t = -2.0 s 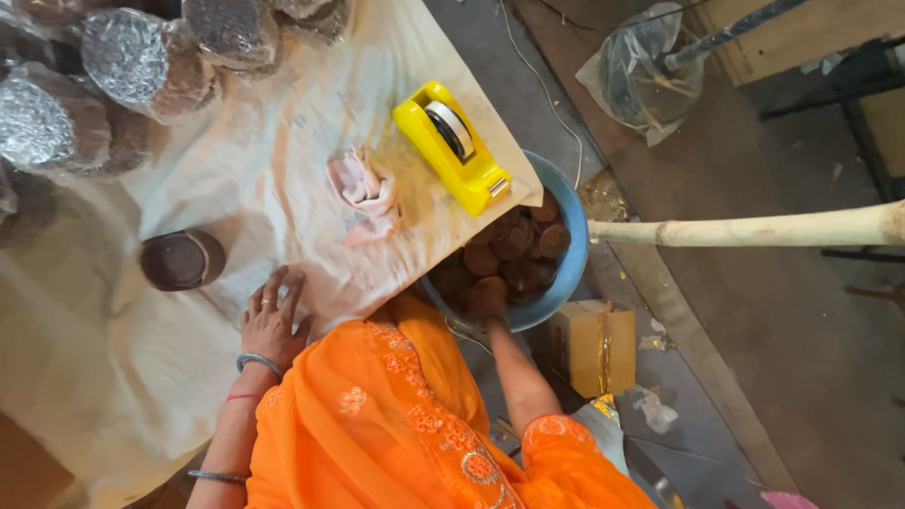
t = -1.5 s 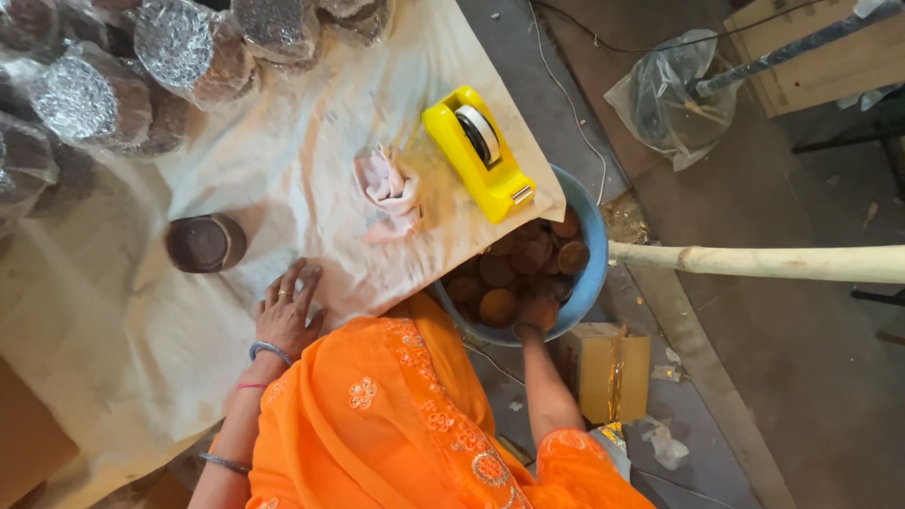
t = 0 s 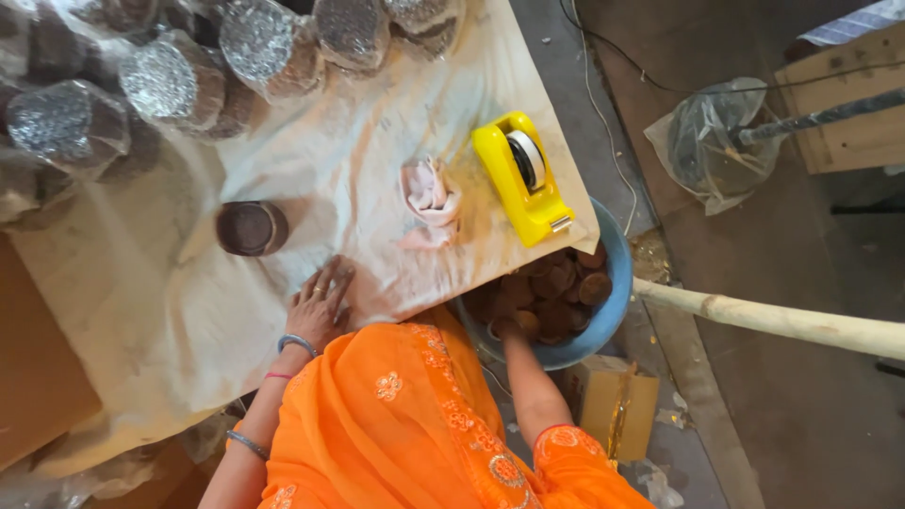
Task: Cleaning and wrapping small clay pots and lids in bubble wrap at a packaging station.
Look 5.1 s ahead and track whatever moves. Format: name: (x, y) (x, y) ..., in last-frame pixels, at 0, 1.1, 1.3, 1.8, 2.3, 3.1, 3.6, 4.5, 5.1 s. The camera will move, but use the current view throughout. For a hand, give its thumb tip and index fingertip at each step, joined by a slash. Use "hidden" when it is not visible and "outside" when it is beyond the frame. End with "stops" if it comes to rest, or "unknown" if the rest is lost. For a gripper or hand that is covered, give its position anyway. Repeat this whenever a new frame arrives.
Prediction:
small round clay lid: hidden (366, 227) (333, 239) (328, 234) (322, 254) (251, 255) (199, 256) (175, 260) (174, 274)
wider round clay lid: hidden (380, 241) (368, 221) stops
pale pink cloth: (428, 201) (428, 201) (428, 201) (418, 218) (421, 212) (183, 308) (188, 305) (151, 312) (134, 280)
left hand: (346, 313)/(350, 270) (341, 318)/(339, 274) (338, 323)/(337, 282) (326, 262)/(311, 213) (313, 250)/(308, 243) (149, 265)/(190, 222) (142, 259)/(177, 221) (116, 271)/(152, 236) (109, 281)/(146, 241)
right hand: (500, 339)/(506, 332) (377, 238)/(386, 221) (402, 228)/(403, 206) (395, 263)/(400, 213) (422, 220)/(414, 202) (182, 339)/(149, 325) (178, 329)/(148, 322) (144, 345)/(109, 336) (127, 324)/(86, 296)

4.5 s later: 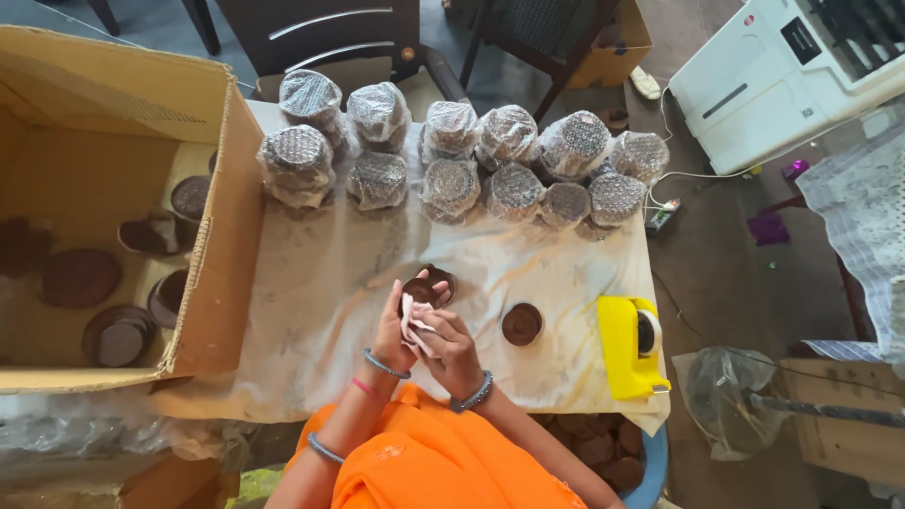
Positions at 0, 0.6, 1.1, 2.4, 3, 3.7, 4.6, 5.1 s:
small round clay lid: (419, 293) (415, 302) (424, 301) (431, 301) (420, 329) (408, 305) stops
pale pink cloth: (416, 321) (419, 295) (467, 328) (450, 292) (452, 294) (406, 326) stops
left hand: (395, 282)/(427, 271) (392, 287)/(422, 272) (403, 283)/(419, 279) (404, 291)/(430, 288) (388, 280)/(438, 272) (377, 278)/(417, 262) (399, 283)/(419, 263) (395, 282)/(426, 263)
right hand: (416, 342)/(411, 325) (416, 322)/(415, 292) (489, 316)/(487, 297) (447, 289)/(457, 285) (487, 272)/(495, 263) (413, 340)/(403, 320) stops

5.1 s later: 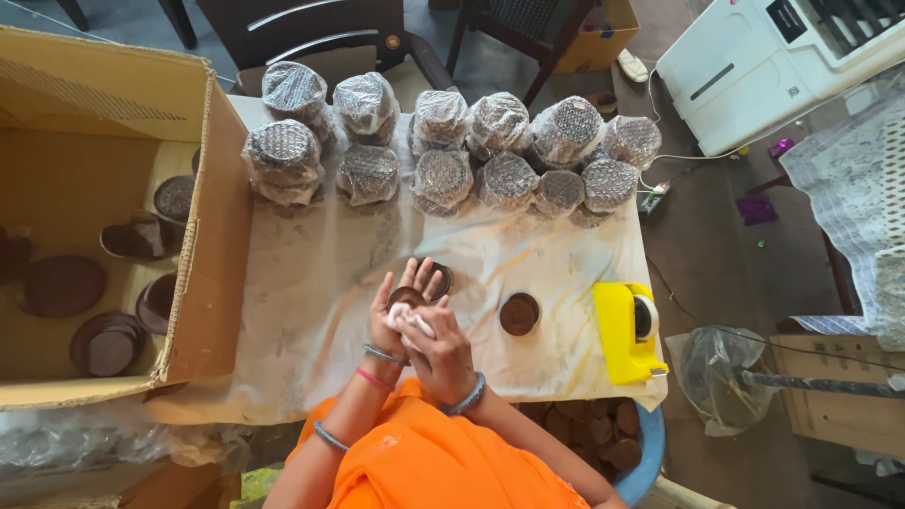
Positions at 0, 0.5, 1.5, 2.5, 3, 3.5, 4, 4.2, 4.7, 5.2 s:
small round clay lid: (406, 303) (416, 282) (420, 317) (435, 283) (424, 281) stops
pale pink cloth: (407, 321) (438, 291) (433, 367) (479, 369) (524, 376) (567, 333) stops
left hand: (387, 277)/(418, 256) (391, 275)/(425, 258) (406, 295)/(403, 310) (424, 290)/(422, 280) (472, 325)/(475, 315) (464, 355)/(464, 344) (405, 335)/(403, 322) (405, 334)/(403, 322) (385, 344)/(384, 333) (320, 409)/(314, 396)
right hand: (413, 340)/(401, 317) (426, 305)/(427, 283) (438, 341)/(432, 346) (487, 352)/(489, 352) (536, 364)/(538, 350) (580, 328)/(583, 310) (496, 330)/(517, 288) (513, 330)/(524, 299) (438, 317)/(455, 268) (431, 313)/(397, 282)

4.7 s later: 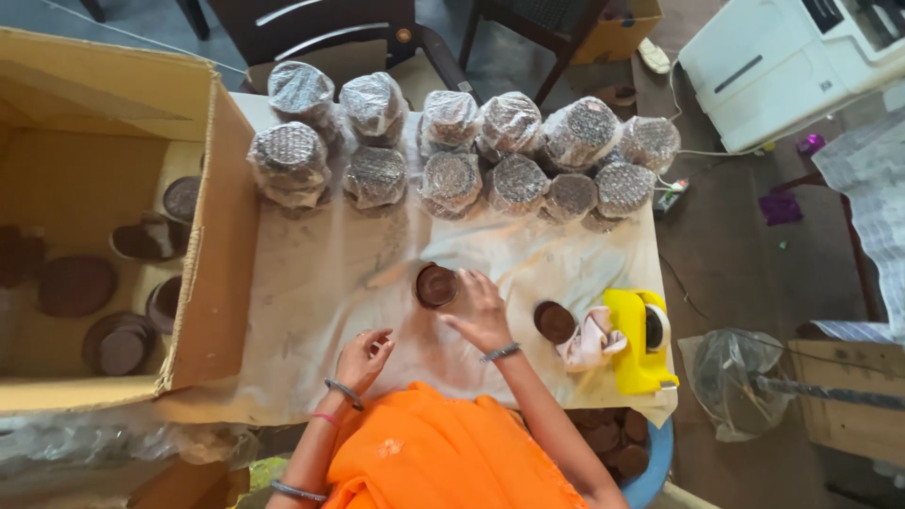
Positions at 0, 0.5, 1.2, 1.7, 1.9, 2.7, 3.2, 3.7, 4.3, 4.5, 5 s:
piece of bubble wrap: hidden hidden hidden outside (123, 493) (316, 391) (363, 331) (393, 320) (403, 313) (420, 316) (428, 329)
left hand: (390, 344)/(389, 332) (324, 406)/(319, 393) outside outside outside (194, 409)/(221, 389) (320, 343)/(334, 331) (348, 325)/(358, 315) (357, 304)/(362, 294) (381, 312)/(390, 303) (403, 313)/(406, 312)
right hand: (444, 319)/(462, 270) (437, 314)/(404, 282) (448, 280)/(458, 262) (459, 268)/(469, 257) (467, 276)/(485, 266) (343, 395)/(333, 382) (405, 323)/(388, 311) (449, 299)/(439, 297) (451, 302)/(431, 297) (466, 300)/(444, 293) (449, 320)/(447, 313)

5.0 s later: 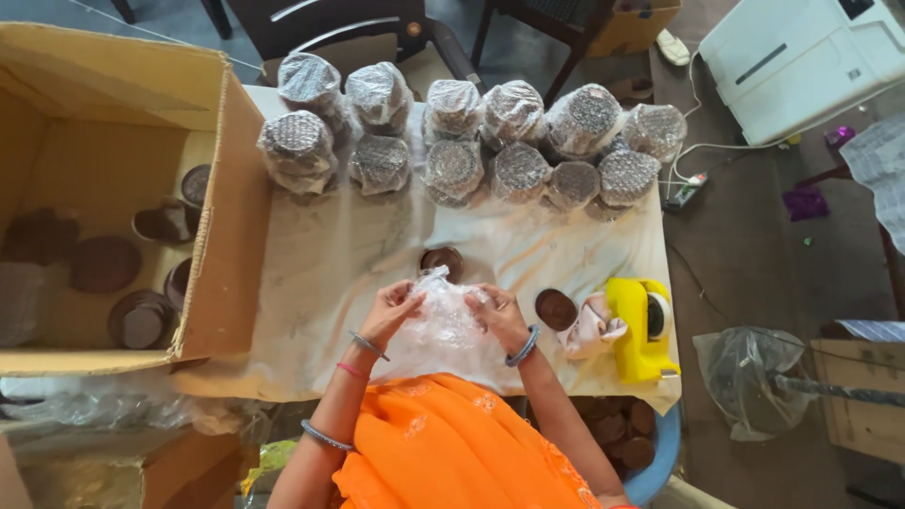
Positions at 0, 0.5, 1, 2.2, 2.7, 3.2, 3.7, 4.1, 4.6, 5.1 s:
piece of bubble wrap: (447, 311) (448, 302) (449, 278) (460, 304) (452, 274) (438, 265) (435, 270) (435, 271) (437, 272) (441, 263)
left hand: (422, 295)/(426, 294) (413, 280)/(412, 283) (413, 254)/(422, 259) (419, 308)/(424, 299) (418, 248)/(415, 254) (406, 279)/(408, 266) (401, 270)/(406, 268) (411, 282)/(413, 284) (398, 267)/(405, 291) (406, 265)/(405, 240)
right hand: (468, 302)/(466, 295) (496, 291)/(489, 294) (483, 275)/(483, 284) (518, 282)/(513, 286) (491, 255)/(491, 254) (476, 265)/(484, 261) (478, 268)/(486, 253) (478, 255)/(480, 250) (477, 267)/(480, 239) (474, 274)/(482, 246)

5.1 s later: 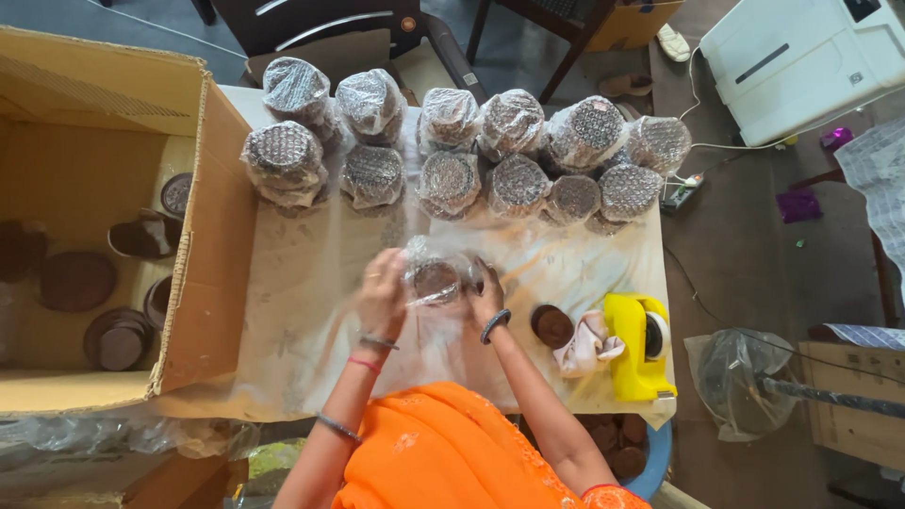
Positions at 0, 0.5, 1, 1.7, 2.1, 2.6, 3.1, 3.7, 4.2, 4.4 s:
small brown clay pot: (433, 281) (433, 281) (433, 281) (435, 277) (437, 282) (447, 295) (444, 281) (445, 275) stops
left hand: (397, 280)/(396, 254) (445, 306)/(430, 253) (416, 312)/(400, 252) (432, 309)/(426, 244) (432, 313)/(416, 250) (438, 285)/(414, 286) (394, 287)/(393, 284) (451, 313)/(449, 288) stops
right hand: (467, 285)/(476, 256) (494, 286)/(507, 266) (436, 286)/(452, 246) (444, 314)/(450, 249) (445, 308)/(456, 256) (468, 288)/(462, 292) (484, 302)/(485, 303) (464, 264)/(465, 235) (475, 259)/(470, 250) (464, 263)/(461, 254)

